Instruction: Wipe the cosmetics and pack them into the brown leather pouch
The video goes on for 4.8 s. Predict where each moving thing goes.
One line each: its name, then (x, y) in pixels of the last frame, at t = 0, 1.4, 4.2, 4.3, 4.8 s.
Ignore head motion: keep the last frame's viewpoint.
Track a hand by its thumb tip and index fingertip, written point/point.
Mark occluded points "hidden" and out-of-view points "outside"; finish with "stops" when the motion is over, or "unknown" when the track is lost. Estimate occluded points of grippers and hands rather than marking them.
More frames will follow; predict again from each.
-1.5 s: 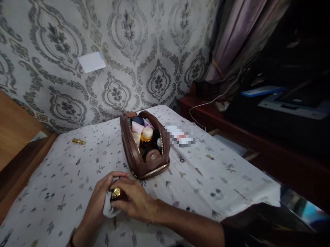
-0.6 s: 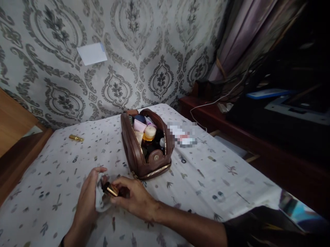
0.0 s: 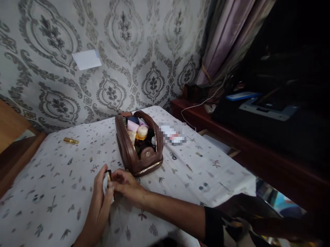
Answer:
white wiping cloth: (106, 185) (103, 173) (86, 186) (91, 181) (100, 200)
dark bottle with gold cap: (110, 178) (107, 190) (96, 191) (99, 189) (117, 164)
left hand: (110, 183)/(105, 167) (106, 171)/(108, 166) (87, 178)/(92, 173) (94, 180)/(96, 173) (99, 193)/(107, 185)
right hand: (105, 184)/(110, 181) (107, 178)/(103, 183) (98, 212)/(98, 192) (97, 219)/(100, 191) (119, 179)/(118, 159)

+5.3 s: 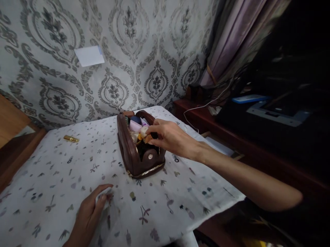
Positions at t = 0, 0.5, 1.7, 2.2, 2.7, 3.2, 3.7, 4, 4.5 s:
white wiping cloth: (105, 198) (106, 197) (106, 195) (106, 197) (72, 152) (72, 148) (73, 144) (94, 179) (85, 186)
gold cosmetic tube: (71, 139) (71, 139) (71, 139) (71, 139) (71, 139) (68, 137) (80, 143) (104, 172) (103, 181)
left hand: (106, 191)/(111, 188) (108, 194)/(113, 191) (108, 193)/(113, 190) (109, 191)/(114, 191) (76, 150)/(79, 148) (78, 144)/(81, 142) (80, 140)/(77, 141) (101, 171)/(101, 167) (88, 175)/(98, 169)
right hand: (148, 140)/(145, 137) (143, 140)/(137, 137) (156, 122)/(157, 127) (176, 130)/(181, 139) (164, 161)/(179, 172) (122, 211)/(134, 211) (105, 196)/(105, 186) (108, 188)/(105, 176) (104, 189)/(107, 185)

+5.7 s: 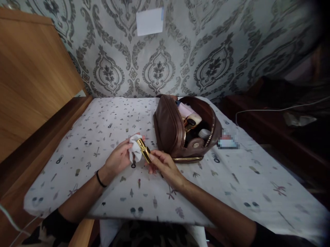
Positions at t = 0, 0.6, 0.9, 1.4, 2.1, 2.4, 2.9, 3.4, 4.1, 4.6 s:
white wiping cloth: (135, 149) (138, 160) (138, 165) (139, 161) (131, 155) (128, 153) (130, 156) (136, 160) (145, 161) (140, 158)
gold cosmetic tube: (144, 151) (145, 153) (148, 154) (151, 156) (147, 154) (145, 154) (146, 156) (154, 155) (154, 158) (151, 161)
left hand: (136, 142)/(141, 134) (145, 147)/(145, 150) (145, 149)/(151, 154) (149, 159)/(145, 164) (139, 143)/(140, 143) (139, 146)/(136, 140) (139, 145)/(143, 149) (146, 154)/(146, 151) (149, 155)/(152, 147) (147, 150)/(146, 153)
right hand: (148, 155)/(146, 161) (145, 167)/(142, 161) (146, 167)/(143, 162) (152, 159)/(147, 154) (153, 164)/(148, 163) (153, 163)/(149, 158) (151, 164)/(149, 158) (157, 160)/(154, 149) (152, 158)/(150, 162) (148, 164)/(146, 161)

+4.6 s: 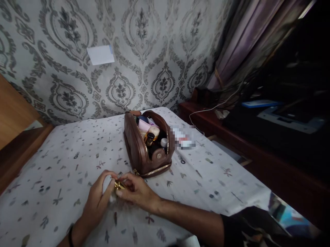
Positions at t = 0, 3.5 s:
white wiping cloth: (108, 187) (86, 177)
gold cosmetic tube: (119, 187) (160, 139)
left hand: (114, 176)/(115, 179) (89, 159)/(89, 156)
right hand: (114, 192)/(117, 187) (172, 136)/(168, 130)

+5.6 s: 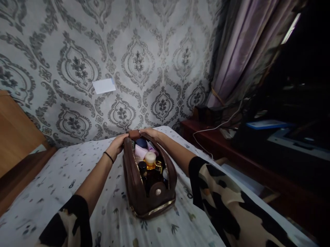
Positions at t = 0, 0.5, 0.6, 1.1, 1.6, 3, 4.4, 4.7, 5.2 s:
left hand: (130, 133)/(131, 133) (129, 130)/(130, 130) (129, 129)/(130, 130) (133, 132)/(131, 127) (133, 129)/(132, 128) (147, 172)/(145, 153) (134, 135)/(132, 135) unknown
right hand: (137, 128)/(136, 128) (136, 128)/(135, 128) (136, 127)/(135, 128) (137, 127)/(136, 127) (138, 129)/(140, 128) (152, 148)/(147, 143) (155, 191)/(159, 168) (148, 198)/(155, 172) (143, 202)/(149, 175)

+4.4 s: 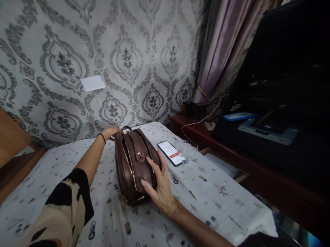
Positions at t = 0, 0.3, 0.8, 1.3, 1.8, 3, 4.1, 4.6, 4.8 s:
right hand: (144, 178)/(147, 158) (138, 185)/(143, 161) (133, 189)/(138, 165) (137, 184)/(138, 166) stops

